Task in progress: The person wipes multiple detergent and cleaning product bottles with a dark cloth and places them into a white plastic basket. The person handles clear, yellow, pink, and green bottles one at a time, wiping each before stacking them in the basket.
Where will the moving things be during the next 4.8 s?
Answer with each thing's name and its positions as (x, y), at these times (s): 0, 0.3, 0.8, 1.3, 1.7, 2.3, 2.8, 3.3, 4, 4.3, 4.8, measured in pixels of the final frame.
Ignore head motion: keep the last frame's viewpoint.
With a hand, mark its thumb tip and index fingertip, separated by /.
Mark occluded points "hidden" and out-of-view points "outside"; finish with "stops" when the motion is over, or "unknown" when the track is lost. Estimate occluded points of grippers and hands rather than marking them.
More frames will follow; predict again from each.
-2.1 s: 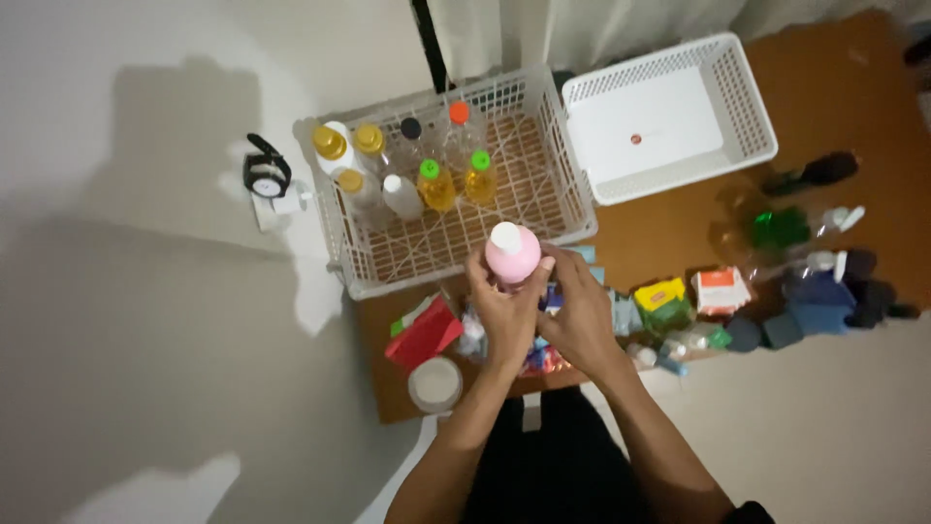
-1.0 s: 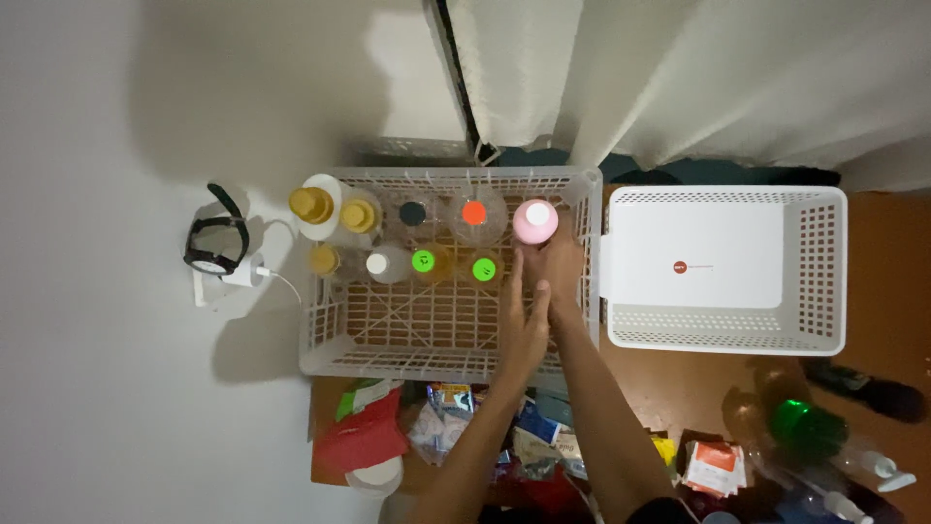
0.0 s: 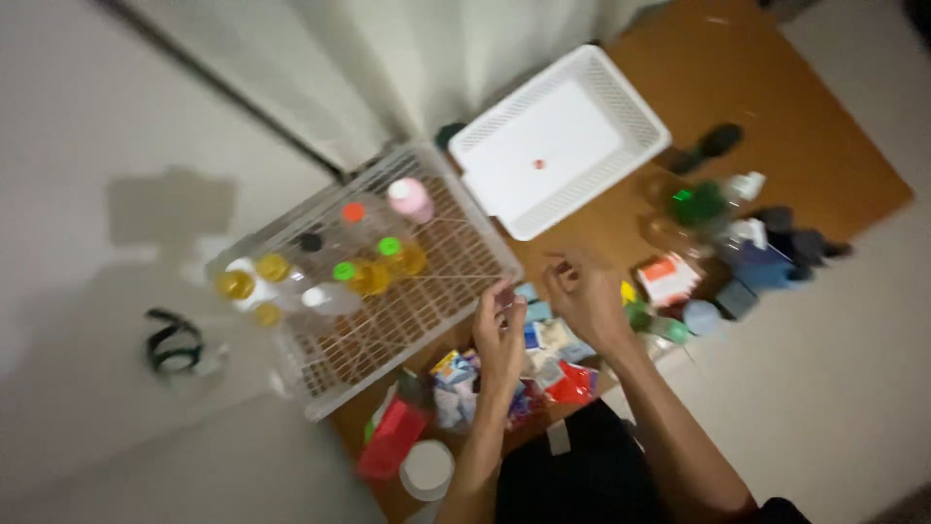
dark spray can with black cap: (707, 148) (707, 148) (706, 146) (723, 117) (565, 288) (421, 412) (440, 379) (495, 389) (492, 416) (494, 416) (427, 419)
black cloth: hidden (488, 361) (488, 361) (488, 361) (488, 361) (480, 357) (460, 377) (465, 345) (471, 364) (467, 348) (484, 421)
left hand: (520, 299)/(510, 281) (625, 267)/(616, 247) (676, 199)/(665, 179) (675, 184)/(657, 166) (582, 318)/(543, 278) (442, 425)/(428, 413) (427, 394)/(432, 378) (471, 384)/(471, 361) (475, 403)/(493, 381) (464, 395)/(494, 374) (449, 429)/(395, 420)
right hand: (548, 270)/(551, 249) (696, 210)/(702, 188) (704, 151)/(717, 122) (719, 115)/(735, 109) (578, 298)/(567, 251) (492, 384)/(489, 364) (473, 425)/(470, 414) (468, 362)/(462, 341) (474, 364)/(458, 350) (471, 383)/(459, 375) (475, 420)/(457, 395)

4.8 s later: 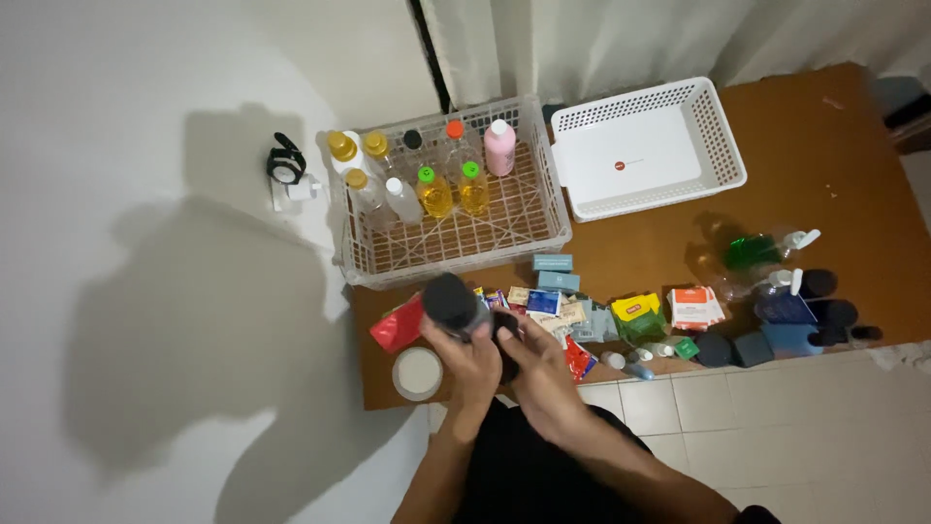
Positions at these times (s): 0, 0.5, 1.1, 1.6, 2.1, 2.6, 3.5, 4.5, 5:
dark spray can with black cap: (461, 313) (516, 340) (515, 346) (514, 340) (462, 293) (445, 301) (483, 351) (419, 309) (465, 304)
black cloth: (505, 342) (517, 279) (523, 280) (517, 293) (471, 332) (485, 354) (478, 302) (502, 328) (515, 313)
left hand: (480, 323)/(435, 301) (487, 310)/(518, 309) (514, 324)/(521, 305) (497, 308)/(514, 294) (433, 290)/(471, 296) (410, 291)/(458, 288) (464, 312)/(485, 308) (381, 297)/(422, 289) (482, 307)/(467, 283)
right hand: (504, 329)/(493, 307) (509, 279)/(508, 248) (521, 264)/(520, 252) (523, 279)/(520, 256) (484, 375)/(459, 349) (500, 390)/(476, 366) (480, 293)/(474, 266) (510, 354)/(493, 332) (515, 295)/(516, 280)

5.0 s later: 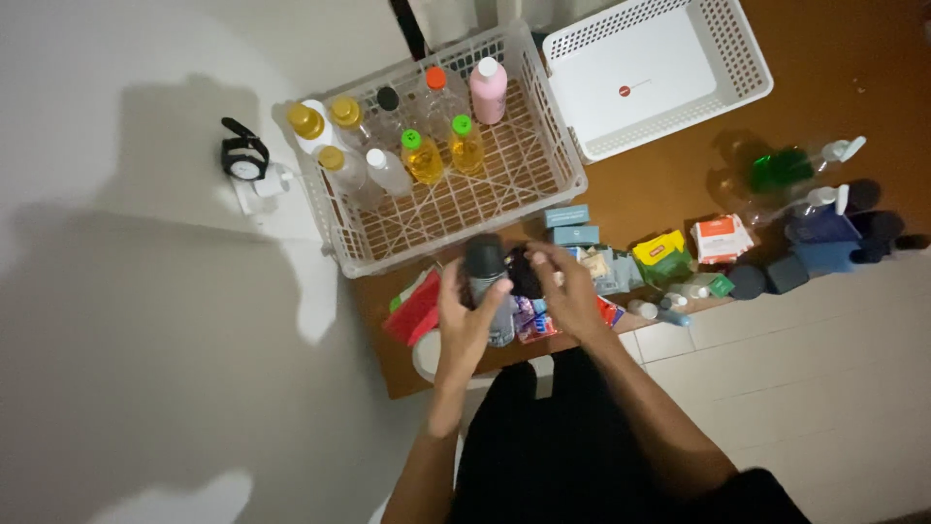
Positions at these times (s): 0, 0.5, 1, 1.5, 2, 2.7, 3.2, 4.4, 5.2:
dark spray can with black cap: (490, 287) (573, 139) (548, 44) (522, 39) (506, 69) (498, 85) (523, 79) stops
green pump bottle: (786, 167) (786, 167) (786, 167) (786, 167) (786, 167) (786, 167) (786, 167) (797, 182) (778, 141)
left hand: (506, 284)/(484, 258) (563, 170)/(531, 116) (512, 87)/(484, 72) (488, 95)/(478, 80) (483, 89)/(469, 74) (488, 101)/(457, 76) (558, 163)/(542, 133) (771, 202)/(798, 161) (762, 179)/(762, 118)
right hand: (534, 261)/(531, 244) (569, 148)/(582, 94) (547, 57)/(553, 3) (519, 53)/(520, 1) (507, 85)/(501, 44) (507, 94)/(494, 60) (582, 135)/(584, 111) (825, 173)/(826, 159) (825, 133)/(826, 98)

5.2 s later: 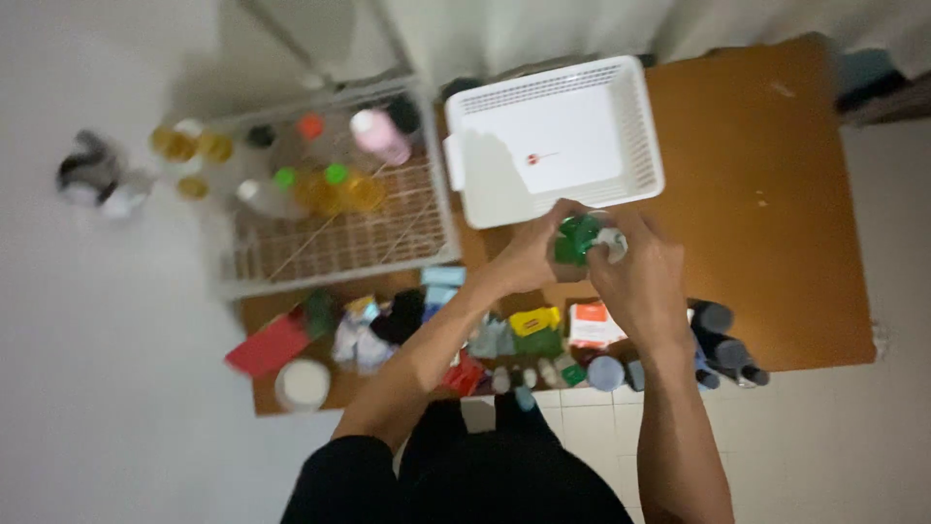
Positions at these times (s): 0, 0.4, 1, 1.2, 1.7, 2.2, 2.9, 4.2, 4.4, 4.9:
black cloth: (400, 316) (400, 316) (388, 314) (347, 336) (322, 348) (306, 381) (339, 351) (330, 387) (324, 361) (275, 371)
green pump bottle: (580, 240) (368, 315) (343, 359) (359, 342) (381, 353) (326, 331) (391, 374) (318, 341) (380, 376) (344, 368)
left hand: (585, 272)/(581, 212) (352, 334)/(319, 297) (291, 359)/(289, 328) (297, 338)/(310, 318) (317, 352)/(317, 321) (243, 362)/(254, 320) (303, 364)/(341, 335) (238, 372)/(245, 331) (297, 363)/(344, 341) (277, 364)/(318, 328)
right hand: (599, 245)/(604, 209) (394, 314)/(406, 289) (389, 322)/(395, 319) (342, 354)/(349, 333) (315, 344)/(319, 317) (309, 393)/(302, 352) (313, 345)/(329, 313) (321, 399)/(330, 358) (298, 357)/(321, 312) (279, 376)/(293, 329)

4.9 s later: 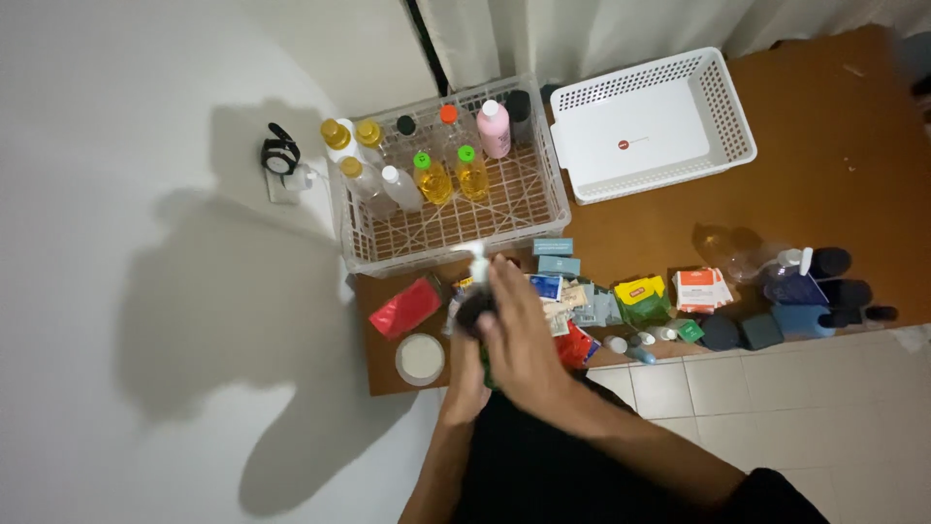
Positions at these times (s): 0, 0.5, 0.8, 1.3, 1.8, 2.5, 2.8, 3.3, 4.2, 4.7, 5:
black cloth: (476, 313) (498, 347) (516, 333) (521, 284) (506, 326) (506, 352) (501, 314) (486, 350) (500, 298) (501, 305) (502, 310)
green pump bottle: (483, 338) (468, 312) (450, 308) (523, 341) (485, 320) (448, 317) (503, 350) (452, 314) (454, 337) (498, 286) (514, 208)
left hand: (469, 311)/(488, 285) (431, 317)/(446, 286) (457, 324)/(415, 291) (495, 308)/(510, 302) (482, 314)/(468, 281) (458, 317)/(411, 288) (472, 310)/(489, 290) (402, 315)/(450, 287) (422, 323)/(442, 296) (476, 243)/(501, 236) (462, 203)/(472, 205)
right hand: (489, 313)/(499, 269) (496, 338)/(495, 296) (520, 334)/(510, 312) (510, 276)/(511, 263) (506, 325)/(505, 281) (516, 333)/(496, 325) (501, 305)/(500, 265) (479, 370)/(475, 329) (483, 302)/(489, 279) (493, 281)/(517, 221) (497, 211)/(524, 157)

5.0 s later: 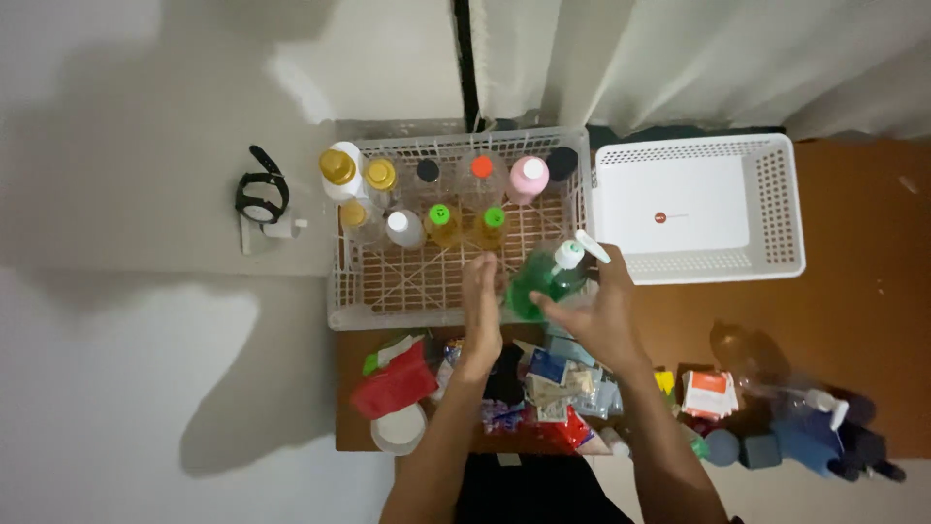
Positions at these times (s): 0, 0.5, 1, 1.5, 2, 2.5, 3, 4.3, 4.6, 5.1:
black cloth: (505, 374) (505, 374) (505, 374) (505, 374) (505, 374) (505, 374) (505, 374) (491, 362) (493, 370) (508, 406)
green pump bottle: (545, 284) (534, 226) (529, 224) (523, 217) stops
clear pump bottle: (780, 396) (780, 396) (780, 396) (780, 396) (780, 396) (802, 375) (801, 356) (402, 409) (418, 405) (487, 414)
left hand: (487, 265)/(493, 257) (477, 237)/(494, 230) (477, 235)/(491, 229) (477, 249)/(487, 244) (590, 337)/(597, 330) (760, 386)/(772, 350) (781, 376)/(796, 335) (405, 404)/(380, 368) (403, 389)/(402, 357) (491, 423)/(479, 367)
right hand: (532, 298)/(571, 239) (518, 239)/(556, 202) (513, 238)/(547, 203) (514, 253)/(553, 208) (654, 378)/(676, 364) (829, 389)/(855, 382) (823, 360)/(827, 350) (493, 379)/(494, 362) (499, 381)/(506, 368) (514, 408)/(519, 375)

